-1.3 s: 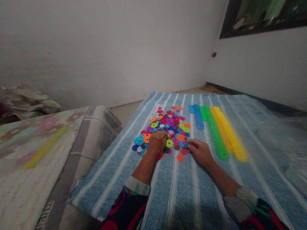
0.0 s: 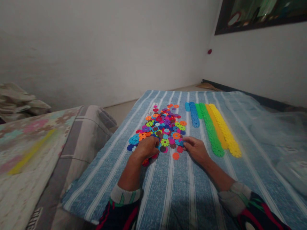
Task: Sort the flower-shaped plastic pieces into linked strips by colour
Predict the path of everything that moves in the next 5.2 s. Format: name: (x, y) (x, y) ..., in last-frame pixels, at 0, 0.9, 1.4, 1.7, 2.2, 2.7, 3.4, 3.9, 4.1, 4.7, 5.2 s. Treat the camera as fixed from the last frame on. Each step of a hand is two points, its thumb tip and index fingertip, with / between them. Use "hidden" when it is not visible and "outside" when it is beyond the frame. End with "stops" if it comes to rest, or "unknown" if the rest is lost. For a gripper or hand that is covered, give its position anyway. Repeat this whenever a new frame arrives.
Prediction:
small blue flower piece: (181, 144) (179, 144) (178, 143) (178, 143) (178, 143) (176, 138) (186, 106) stops
small blue flower piece: (158, 145) (172, 143) hidden hidden hidden hidden hidden hidden hidden hidden hidden
left hand: (155, 151)/(156, 150) (171, 142)/(170, 142) (177, 144)/(175, 142) (179, 145)/(176, 142) (178, 145)/(176, 143) (174, 139)/(174, 139) (173, 140)/(174, 144) (172, 141)/(174, 146) (173, 142)/(174, 146) (174, 143)/(174, 148) (173, 143)/(174, 148)
right hand: (184, 143)/(181, 141) (181, 144)/(179, 141) (179, 144)/(178, 141) (179, 143)/(178, 140) (178, 144)/(178, 140) (176, 138)/(175, 137) (189, 108)/(185, 109) (192, 105)/(189, 105) (193, 104)/(190, 104) (190, 108)/(189, 109) (189, 107)/(189, 109)

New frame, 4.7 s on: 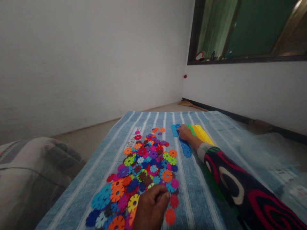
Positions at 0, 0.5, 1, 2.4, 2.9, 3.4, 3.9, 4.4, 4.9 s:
left hand: (169, 194)/(170, 201) (168, 195)/(170, 203) (168, 195)/(169, 204) (114, 182)/(117, 183) (106, 185)/(110, 185) (119, 182)/(122, 183) (150, 191)/(151, 185) (106, 192)/(109, 189) (105, 202)/(103, 206)
right hand: (180, 132)/(179, 133) (179, 131)/(179, 133) (177, 134)/(178, 134) (183, 181)/(179, 175) (183, 183)/(180, 179) (183, 183)/(179, 180) (182, 184)/(179, 181) stops

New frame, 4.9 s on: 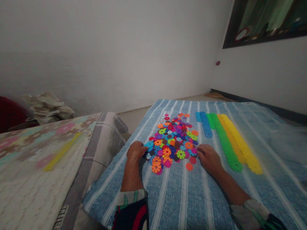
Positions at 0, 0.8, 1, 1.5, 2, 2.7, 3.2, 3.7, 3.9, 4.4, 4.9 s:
left hand: (146, 148)/(145, 150) (150, 149)/(148, 146) (150, 148)/(148, 145) (145, 145)/(145, 141) (158, 155)/(159, 151) (160, 150)/(155, 150) (155, 141)/(152, 144) stops
right hand: (198, 151)/(195, 151) (198, 151)/(196, 152) (198, 151)/(196, 151) (198, 151)/(195, 151) (198, 151)/(195, 152) (198, 151)/(195, 152) (176, 162)/(172, 158) (168, 164)/(166, 159) (172, 158)/(170, 154) (167, 160)/(168, 154) (151, 164)/(153, 155)

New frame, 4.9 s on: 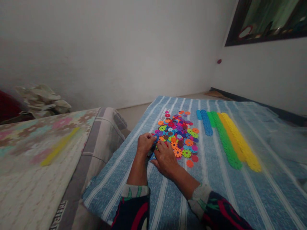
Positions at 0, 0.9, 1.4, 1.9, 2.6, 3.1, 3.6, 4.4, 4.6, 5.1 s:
blue flower piece: (156, 139) (172, 138) (184, 133) (207, 128) hidden hidden hidden hidden hidden hidden
left hand: (156, 137)/(153, 141) (172, 139)/(169, 139) (175, 138)/(174, 139) (173, 136)/(171, 139) (165, 134)/(164, 136) (166, 139)/(168, 139) (157, 139)/(160, 139) (161, 140)/(162, 136) (156, 139)/(157, 135) (142, 142)/(142, 140)
right hand: (151, 160)/(153, 152) (174, 136)/(172, 136) (186, 132)/(183, 131) (209, 130)/(204, 129) (201, 135)/(198, 133) (176, 147)/(176, 148) (179, 144)/(177, 147) (182, 142)/(180, 144) stops

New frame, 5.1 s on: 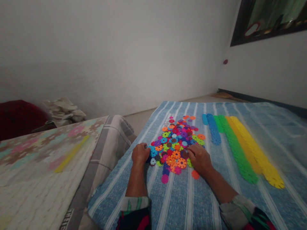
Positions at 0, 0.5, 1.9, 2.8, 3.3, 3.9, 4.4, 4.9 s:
light blue flower piece: (152, 150) (152, 151) (155, 149) (153, 147) (175, 148) (178, 150) (181, 151) (186, 149)
left hand: (147, 149)/(147, 146) (152, 149)/(150, 149) (154, 150)/(152, 150) (157, 147)/(153, 148) (181, 151)/(174, 149) (184, 151)/(177, 150) (182, 151)/(179, 149) (158, 147)/(158, 149)
right hand: (189, 150)/(187, 153) (189, 150)/(187, 153) (188, 149)/(186, 151) (188, 149)/(186, 152) (181, 152)/(178, 148) (183, 153)/(177, 146) (182, 152)/(178, 146) (187, 148)/(185, 144)

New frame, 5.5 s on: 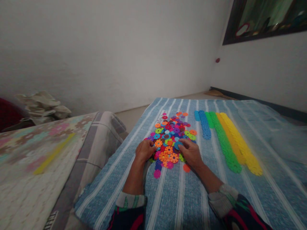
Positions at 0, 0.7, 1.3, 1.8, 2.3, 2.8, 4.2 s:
light blue flower piece: (178, 146) (177, 145) (177, 145) (175, 147) hidden hidden (205, 131)
light blue flower piece: hidden (154, 145) (159, 142) (174, 146) hidden hidden hidden
light blue flower piece: hidden (157, 136) (157, 136) (157, 136) (160, 139) (135, 142) hidden
left hand: (155, 148)/(155, 149) (158, 148)/(153, 146) (159, 140)/(156, 143) (174, 142)/(174, 146) (161, 139)/(161, 136) (134, 142)/(133, 140) unknown
right hand: (179, 145)/(177, 142) (178, 145)/(176, 141) (178, 145)/(175, 141) (177, 145)/(173, 141) (182, 140)/(179, 139) (189, 139)/(186, 139) (205, 127)/(204, 130)

